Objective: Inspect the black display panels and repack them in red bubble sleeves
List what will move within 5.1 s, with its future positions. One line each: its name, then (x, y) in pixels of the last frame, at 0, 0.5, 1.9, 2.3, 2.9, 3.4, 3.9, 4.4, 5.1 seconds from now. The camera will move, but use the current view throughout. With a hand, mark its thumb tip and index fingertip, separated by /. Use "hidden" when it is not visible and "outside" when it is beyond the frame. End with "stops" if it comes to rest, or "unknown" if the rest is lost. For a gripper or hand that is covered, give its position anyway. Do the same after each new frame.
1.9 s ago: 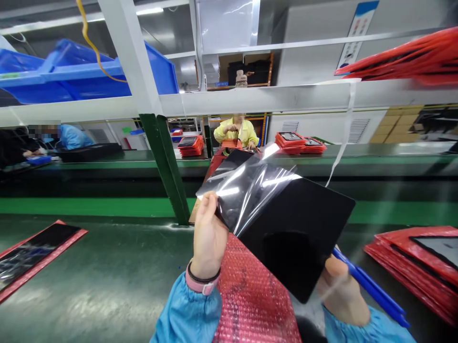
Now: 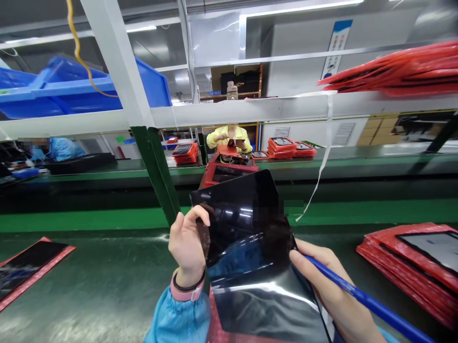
black display panel with clear film: (254, 262) (251, 256) (293, 267) (296, 263) (293, 257) (297, 271) (314, 283) (282, 275) (281, 284)
blue pen: (361, 297) (315, 292) hidden (371, 256) (369, 245) (360, 246) (381, 262) (345, 245) (364, 251)
left hand: (182, 211)/(205, 228) (186, 218)/(209, 231) (247, 262)/(233, 251) (265, 286)/(244, 246) (270, 282)/(255, 237) (278, 310)/(268, 234) (297, 341)/(286, 269) (252, 274)/(247, 222) (238, 219)/(235, 202)
right hand: (291, 250)/(282, 247) (272, 261)/(289, 215) unknown

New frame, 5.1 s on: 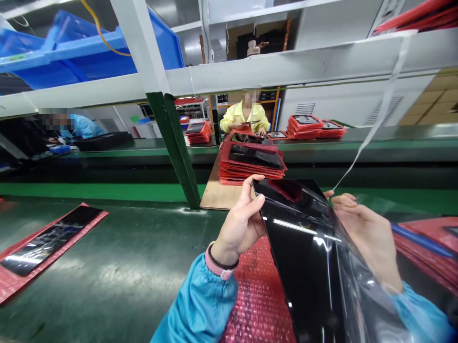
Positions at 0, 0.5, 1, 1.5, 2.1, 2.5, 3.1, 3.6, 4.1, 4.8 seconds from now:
black display panel with clear film: (311, 262) (317, 281) (271, 295) (261, 296) (239, 300) (183, 274) stops
black display panel with clear film: hidden hidden hidden hidden (262, 298) (262, 298) (262, 298) (262, 300) (268, 298) (274, 260)
blue pen: (419, 239) (374, 225) (311, 254) (314, 240) (349, 259) (338, 326) (315, 323) (319, 308) (323, 308) (400, 299)
red bubble sleeve: (258, 291) (258, 291) (258, 291) (263, 307) (239, 311) (180, 276) (182, 282) stops
left hand: (267, 195)/(262, 178) (260, 190)/(263, 179) (231, 266)/(226, 252) (234, 270)/(226, 269) (218, 282)/(218, 272) (172, 260)/(172, 255) (229, 285)/(227, 268) (232, 278)/(229, 263) (258, 276)/(253, 261) (251, 237)/(240, 214)
right hand: (345, 209)/(357, 201) (325, 207)/(339, 189) (288, 239)/(292, 235) (301, 225)/(300, 217) (323, 231)/(313, 230) (286, 295)/(294, 307) (276, 311)/(292, 327) (281, 298)/(292, 312) (287, 297)/(292, 308) (339, 253)/(310, 242)

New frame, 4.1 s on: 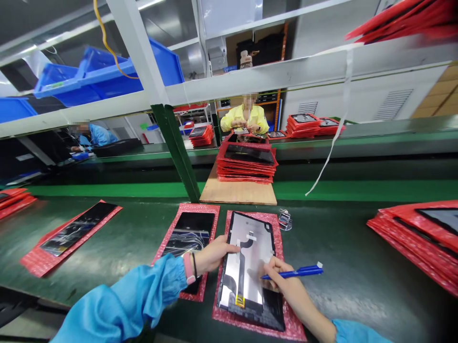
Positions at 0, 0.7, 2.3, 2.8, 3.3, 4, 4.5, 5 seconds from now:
black display panel with clear film: (251, 269) (249, 231) (281, 190) (268, 198) (232, 179) (228, 177) (227, 198) (235, 209)
blue pen: (293, 273) (337, 252) (338, 233) (340, 230) (289, 241) (288, 241) (312, 252) (331, 253)
left hand: (243, 251)/(241, 242) (229, 212)/(223, 196) (239, 201)/(241, 204) (209, 180)/(210, 179) (183, 180)/(185, 180) (176, 183)/(177, 183) (180, 181)/(180, 186) (190, 181)/(193, 187)
right hand: (263, 264)/(271, 277) (296, 222)/(281, 219) (303, 217)/(285, 194) (322, 221)/(283, 214) (258, 226)/(263, 190) (255, 225)/(258, 202) (268, 227)/(260, 226) (275, 221)/(268, 217)

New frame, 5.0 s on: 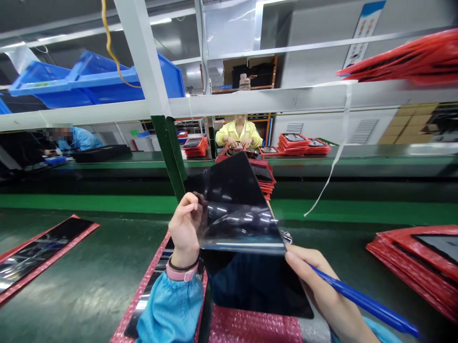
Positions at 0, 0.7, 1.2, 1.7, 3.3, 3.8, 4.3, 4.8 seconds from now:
black display panel with clear film: (243, 238) (249, 251) (251, 240) (284, 253) (287, 265) (289, 269) (292, 269) (294, 272)
blue pen: (361, 300) (311, 291) (313, 287) (378, 287) (356, 233) (347, 231) (339, 231) (332, 228)
left hand: (192, 203)/(194, 210) (198, 209)/(214, 220) (217, 224)/(223, 228) (240, 248)/(233, 228) (226, 209)/(231, 194) (227, 206)/(233, 194) (234, 208)/(234, 192) (234, 206)/(235, 193)
right hand: (290, 255)/(278, 247) (265, 266)/(279, 220) (275, 273)/(289, 257) (322, 252)/(335, 269) (321, 224)/(329, 213) (308, 218)/(312, 211) (298, 220)/(307, 211) (295, 219)/(303, 208)

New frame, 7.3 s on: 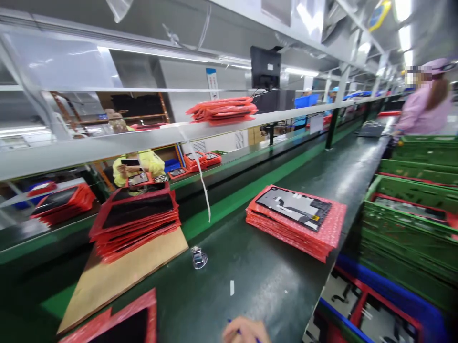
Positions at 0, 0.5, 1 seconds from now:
blue pen: hidden (383, 311) (359, 258)

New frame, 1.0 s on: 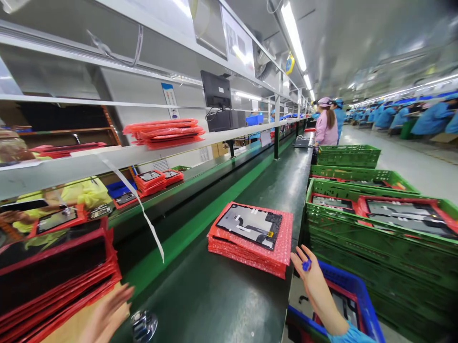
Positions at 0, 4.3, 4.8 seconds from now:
blue pen: (306, 266) (171, 309) (178, 292)
right hand: (292, 252)/(297, 245) (152, 324)/(161, 297) (162, 300)/(174, 279)

